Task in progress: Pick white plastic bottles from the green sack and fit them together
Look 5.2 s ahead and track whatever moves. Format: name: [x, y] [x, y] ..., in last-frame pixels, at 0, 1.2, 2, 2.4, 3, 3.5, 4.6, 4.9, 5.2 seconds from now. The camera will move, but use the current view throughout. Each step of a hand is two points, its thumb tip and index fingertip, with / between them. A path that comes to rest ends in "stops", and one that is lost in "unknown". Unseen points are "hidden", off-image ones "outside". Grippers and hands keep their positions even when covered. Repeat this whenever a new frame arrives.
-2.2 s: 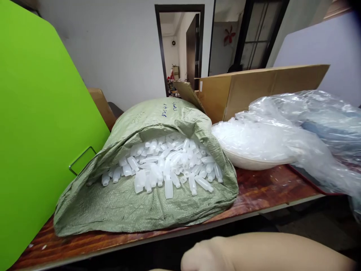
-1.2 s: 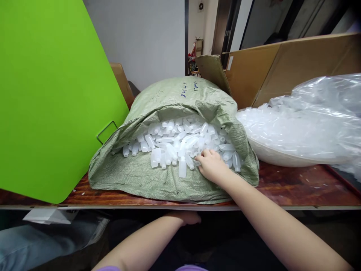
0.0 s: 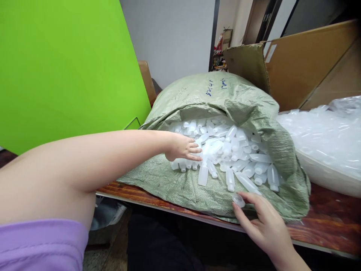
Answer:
small clear plastic cap: [239, 200] [237, 200] [236, 200] [235, 199] [236, 199] [229, 196] [226, 257] [224, 265] [221, 258]
bunch of white plastic bottles: hidden hidden hidden hidden [197, 160] [200, 188] [209, 250] [208, 256] [206, 253]
left hand: [174, 157]/[199, 163] [182, 155]/[198, 160] [179, 163]/[197, 151] [187, 160]/[200, 157] [190, 161]/[203, 161] [194, 194]/[207, 174] outside/[210, 266] outside/[209, 267] outside/[208, 265]
right hand: [235, 206]/[237, 196] [234, 206]/[236, 195] [233, 206]/[235, 196] [233, 205]/[234, 195] [234, 205]/[235, 195] [228, 202]/[230, 188] [225, 255]/[227, 257] [226, 261]/[221, 260] [223, 265]/[218, 255]

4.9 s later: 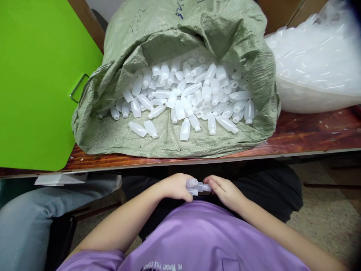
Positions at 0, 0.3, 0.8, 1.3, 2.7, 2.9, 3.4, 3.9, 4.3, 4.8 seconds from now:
bunch of white plastic bottles: [194, 187] [193, 185] [191, 192] hidden [197, 182] [195, 187] [198, 185] [198, 191] [195, 190] [192, 170]
small clear plastic cap: hidden hidden hidden hidden [216, 176] [215, 189] [214, 180] [217, 186] [204, 186] hidden
left hand: [188, 201]/[196, 192] [189, 201]/[195, 192] [188, 205]/[190, 197] unknown
right hand: [208, 185]/[204, 185] [206, 188]/[202, 184] [203, 195]/[200, 190] [207, 178]/[206, 173] [220, 182]/[213, 178] [222, 194]/[212, 194] [218, 183]/[212, 182] [215, 192]/[210, 182] [203, 183]/[204, 189] [205, 118]/[203, 115]

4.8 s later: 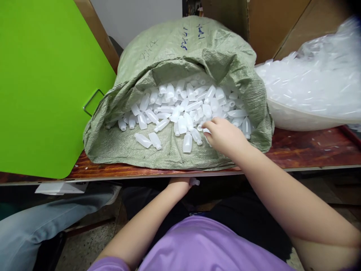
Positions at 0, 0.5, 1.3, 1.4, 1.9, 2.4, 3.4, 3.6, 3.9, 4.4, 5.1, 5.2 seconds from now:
bunch of white plastic bottles: [194, 182] [194, 192] [200, 211] [201, 209] [199, 201] [195, 200] hidden hidden hidden hidden hidden hidden
small clear plastic cap: hidden [194, 137] [216, 204] [217, 203] [207, 197] [202, 197] hidden hidden hidden hidden hidden hidden
white plastic bottle: [143, 140] [143, 140] [143, 140] [143, 140] [143, 140] [143, 140] [143, 140] [143, 140] [145, 141] [149, 148] [190, 171] [187, 170]
small clear plastic cap: hidden hidden hidden hidden hidden hidden hidden hidden hidden [194, 123] [201, 177] [200, 177]
left hand: [196, 183]/[198, 178] [201, 202]/[197, 197] [205, 196]/[203, 225] [208, 197]/[206, 224] [207, 216]/[197, 210] [202, 216]/[193, 209] [212, 195]/[208, 195] [200, 210]/[204, 197] [137, 142]/[148, 133] [154, 149]/[156, 142] [191, 160]/[195, 180] [189, 158]/[193, 181]
right hand: [207, 132]/[204, 129] [195, 145]/[190, 136] [222, 211]/[217, 199] [219, 212]/[211, 201] [207, 199]/[207, 202] [201, 201]/[200, 200] [215, 188]/[214, 189] [222, 190]/[220, 194] [205, 129]/[205, 127] [191, 129]/[187, 117] [208, 188]/[198, 180] [208, 185]/[199, 178]

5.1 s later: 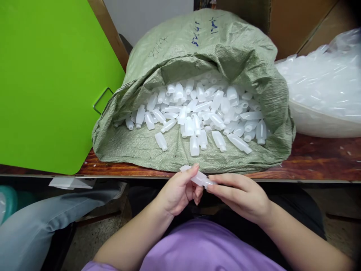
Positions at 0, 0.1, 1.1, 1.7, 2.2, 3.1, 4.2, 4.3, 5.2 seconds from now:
white plastic bottle: [197, 177] [194, 176] [205, 196] [205, 192] [203, 191] hidden hidden hidden hidden
white plastic bottle: [161, 142] [161, 142] [161, 142] [161, 142] [161, 142] [161, 144] [203, 203] [207, 199] [200, 202]
small clear plastic cap: [209, 184] [208, 184] [217, 204] [215, 198] [210, 193] hidden hidden hidden hidden
left hand: [199, 166]/[202, 187] [197, 163]/[200, 188] [211, 184]/[218, 199] [203, 182]/[212, 192] [200, 186]/[206, 194] [152, 141]/[164, 135] [197, 218]/[200, 215] [202, 212]/[204, 208] [200, 218]/[198, 215]
right hand: [216, 196]/[206, 188] [216, 193]/[207, 186] [224, 217]/[213, 214] [218, 201]/[214, 199] [210, 196]/[208, 193] [203, 130]/[206, 129] [211, 207]/[214, 207] [215, 191]/[224, 205] [206, 207]/[217, 212]

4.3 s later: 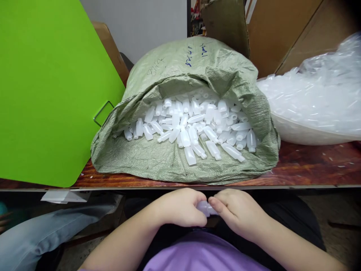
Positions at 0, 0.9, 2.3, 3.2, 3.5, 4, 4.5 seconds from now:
white plastic bottle: [204, 208] [197, 212] hidden hidden hidden hidden hidden
bunch of white plastic bottles: hidden hidden [192, 175] [197, 199] [202, 197] [200, 194] [196, 178]
small clear plastic cap: hidden hidden [211, 167] [217, 204] [221, 198] [214, 196] hidden
left hand: [199, 221]/[201, 217] [197, 229]/[196, 225] [204, 182]/[201, 174] [213, 213]/[204, 209] [217, 211]/[208, 207] [214, 211]/[204, 204] [198, 182]/[198, 175]
right hand: [211, 199]/[221, 214] [203, 216]/[214, 222] [210, 173]/[206, 160] [224, 209]/[210, 208] [220, 187]/[223, 206] [216, 199]/[210, 192] [220, 154]/[217, 149]

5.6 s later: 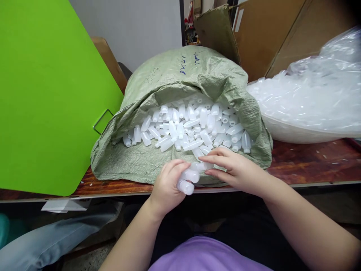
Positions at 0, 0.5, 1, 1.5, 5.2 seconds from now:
bunch of white plastic bottles: [190, 178] [194, 191] [200, 194] [201, 199] hidden
small clear plastic cap: [206, 166] [212, 180] [214, 178] [214, 180] hidden
left hand: [188, 178]/[191, 166] [194, 188]/[200, 178] [195, 187]/[199, 183] [195, 192]/[199, 188] [211, 229]/[212, 225]
right hand: [208, 173]/[198, 162] [209, 184]/[210, 182] [218, 181]/[212, 174] [213, 183]/[209, 178] [227, 109]/[230, 100]

